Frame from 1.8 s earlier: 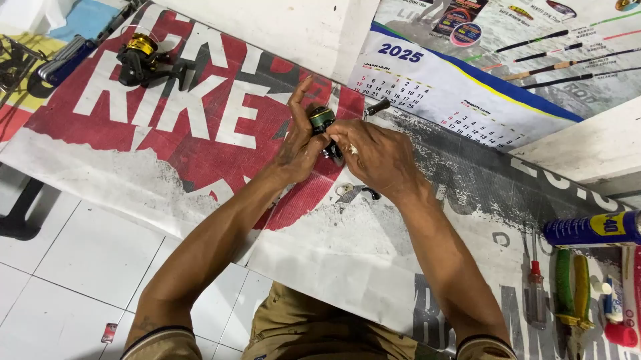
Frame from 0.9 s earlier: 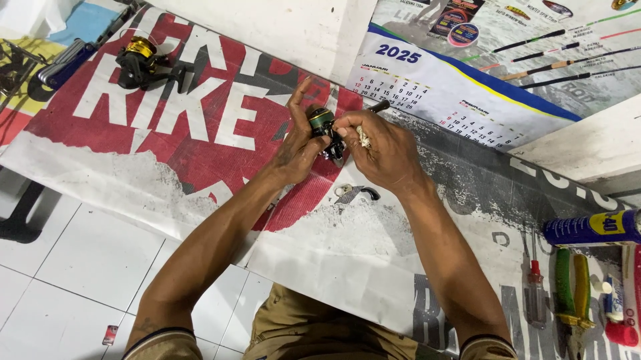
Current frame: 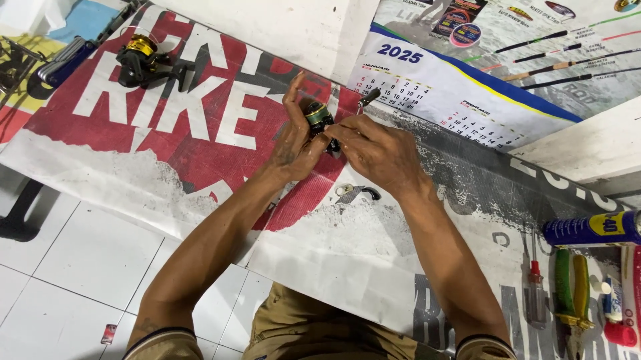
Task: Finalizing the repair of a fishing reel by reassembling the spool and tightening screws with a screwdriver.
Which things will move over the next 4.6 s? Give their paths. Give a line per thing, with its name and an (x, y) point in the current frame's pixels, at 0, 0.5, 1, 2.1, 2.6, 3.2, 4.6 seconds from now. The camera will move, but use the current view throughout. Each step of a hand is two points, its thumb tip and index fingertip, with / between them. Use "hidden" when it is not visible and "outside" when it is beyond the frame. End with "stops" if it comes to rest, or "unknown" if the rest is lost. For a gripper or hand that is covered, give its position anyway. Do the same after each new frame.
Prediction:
black spinning reel with green line: (322, 125) (323, 126) (321, 125) (322, 128) (295, 104) (304, 111) (316, 121)
crumpled white tissue: (357, 149) (353, 149) (354, 148) (358, 149) (357, 155) (341, 164) (357, 152)
left hand: (325, 130)/(299, 79) (326, 128)/(298, 79) (325, 125)/(298, 77) (320, 127)/(306, 81) (261, 99)/(254, 63) (298, 109)/(277, 69) (319, 123)/(296, 79)
right hand: (346, 132)/(329, 130) (346, 135)/(328, 129) (345, 133)/(329, 127) (345, 135)/(327, 129) (337, 162)/(332, 154) (328, 169)/(319, 166) (330, 138)/(325, 118)

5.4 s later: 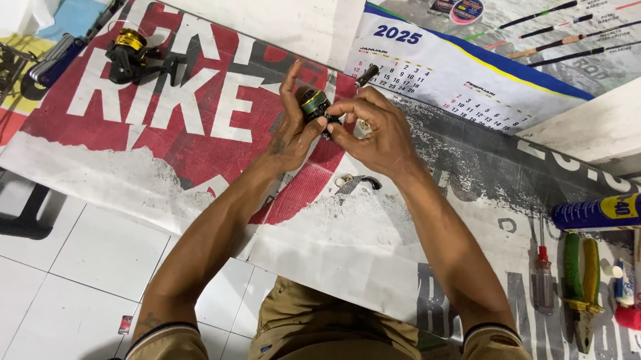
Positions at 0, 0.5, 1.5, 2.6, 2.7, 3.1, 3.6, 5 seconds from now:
crumpled white tissue: (365, 125) (364, 126) (368, 119) (373, 112) (372, 113) (369, 116) (367, 122) (356, 137)
left hand: (325, 117)/(298, 65) (323, 116)/(291, 67) (333, 118)/(319, 81) (338, 126)/(312, 70) (338, 127)/(309, 67) (338, 126)/(307, 66) (335, 129)/(306, 66) (308, 122)/(294, 68)
right hand: (333, 127)/(330, 113) (335, 124)/(329, 113) (331, 116)/(339, 112) (344, 103)/(344, 93) (344, 106)/(341, 95) (339, 109)/(337, 102) (338, 116)/(335, 110) (325, 129)/(318, 110)

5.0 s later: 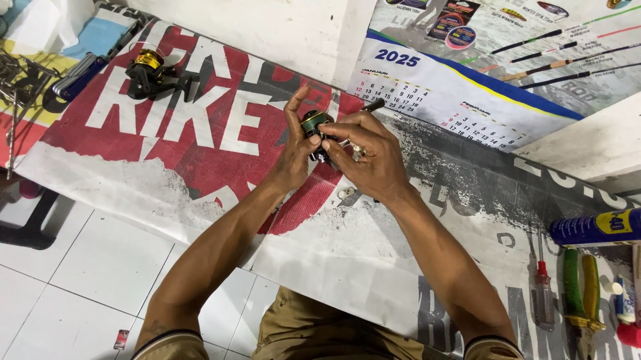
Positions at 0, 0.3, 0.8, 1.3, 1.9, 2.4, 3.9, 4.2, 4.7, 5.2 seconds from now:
black spinning reel with green line: (319, 133) (319, 130) (318, 127) (322, 127) (322, 127) (323, 128) (314, 128) (316, 129) (307, 128) (306, 123)
crumpled white tissue: (358, 151) (359, 149) (359, 150) (368, 140) (367, 140) (364, 141) (353, 162) (353, 166) (373, 155) (346, 173)
left hand: (313, 136)/(300, 87) (316, 133)/(298, 86) (322, 132)/(299, 85) (326, 129)/(303, 84) (325, 129)/(303, 85) (322, 128)/(303, 85) (316, 131)/(300, 83) (320, 136)/(303, 85) (304, 131)/(287, 82) (302, 124)/(285, 79)
right hand: (329, 143)/(322, 126) (332, 139)/(326, 131) (333, 139)/(327, 121) (342, 133)/(335, 126) (340, 134)/(337, 128) (339, 131)/(334, 127) (330, 144)/(319, 135) (333, 142)/(318, 135) (341, 160)/(333, 147) (343, 183)/(328, 171)

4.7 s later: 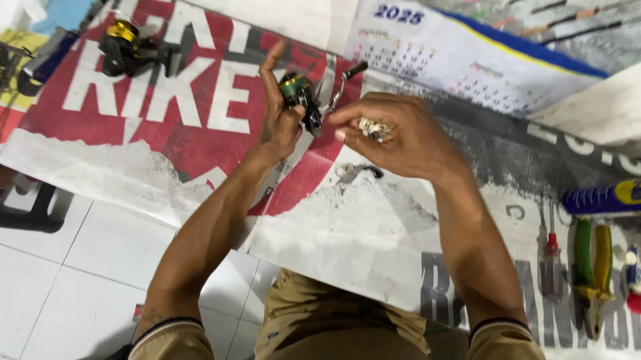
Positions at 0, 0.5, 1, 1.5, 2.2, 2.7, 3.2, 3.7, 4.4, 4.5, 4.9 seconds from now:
black spinning reel with green line: (301, 100) (300, 95) (299, 94) (297, 93) (293, 91) (297, 94) (298, 95) (308, 103) (312, 107) stops
crumpled white tissue: (374, 129) (346, 149) (336, 143) hidden hidden hidden (360, 120) (364, 108) (359, 111) (359, 111) (355, 115)
left hand: (296, 104)/(275, 47) (294, 96)/(273, 44) (290, 95)/(260, 56) (293, 95)/(273, 40) (286, 91)/(254, 50) (289, 92)/(257, 59) (290, 99)/(256, 58) (312, 111)/(291, 52) (318, 119)/(296, 46) (316, 120)/(294, 49) (319, 124)/(297, 52)
right hand: (338, 136)/(329, 122) (344, 159)/(327, 147) (329, 146)/(319, 143) (355, 126)/(334, 100) (318, 153)/(318, 149) (318, 153)/(323, 151) (329, 135)/(333, 127) (330, 114)/(332, 100) (330, 113)/(329, 96) (331, 113)/(329, 96) (332, 114)/(329, 89)

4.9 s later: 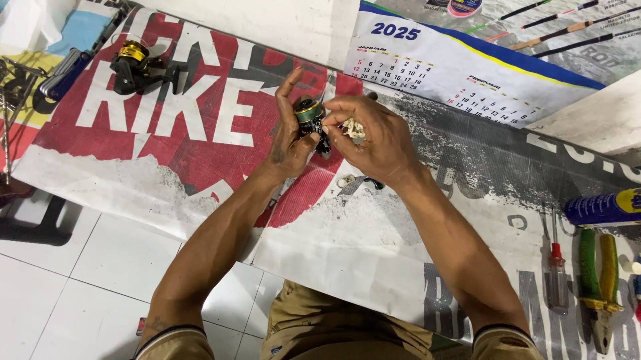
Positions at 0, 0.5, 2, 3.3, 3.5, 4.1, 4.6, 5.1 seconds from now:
left hand: (318, 138)/(297, 71) (316, 137)/(294, 73) (309, 134)/(289, 73) (309, 132)/(289, 73) (308, 132)/(286, 69) (309, 130)/(292, 77) (305, 128)/(289, 74) (300, 127)/(288, 70)
right hand: (331, 128)/(327, 105) (328, 127)/(340, 82) (322, 119)/(325, 98) (318, 125)/(321, 109) (319, 123)/(319, 113) (322, 125)/(316, 119) (320, 126)/(314, 121) (317, 127)/(311, 116)

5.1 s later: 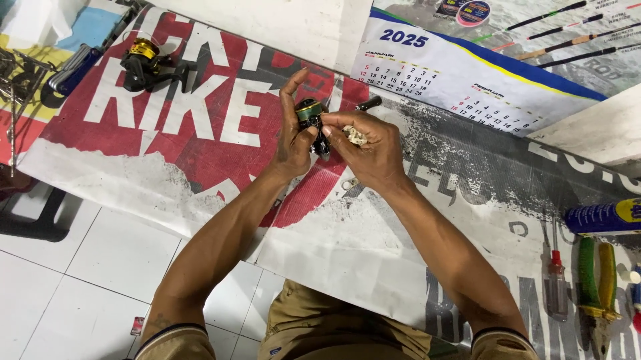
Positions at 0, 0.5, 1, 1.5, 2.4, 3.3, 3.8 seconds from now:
crumpled white tissue: (355, 136) (358, 134) (357, 133) (362, 133) (348, 143) (351, 144) (349, 150)
left hand: (310, 128)/(299, 72) (315, 132)/(304, 69) (316, 135)/(307, 75) (320, 138)/(306, 76) (316, 139)/(301, 81) (317, 136)/(299, 74) (310, 136)/(301, 73)

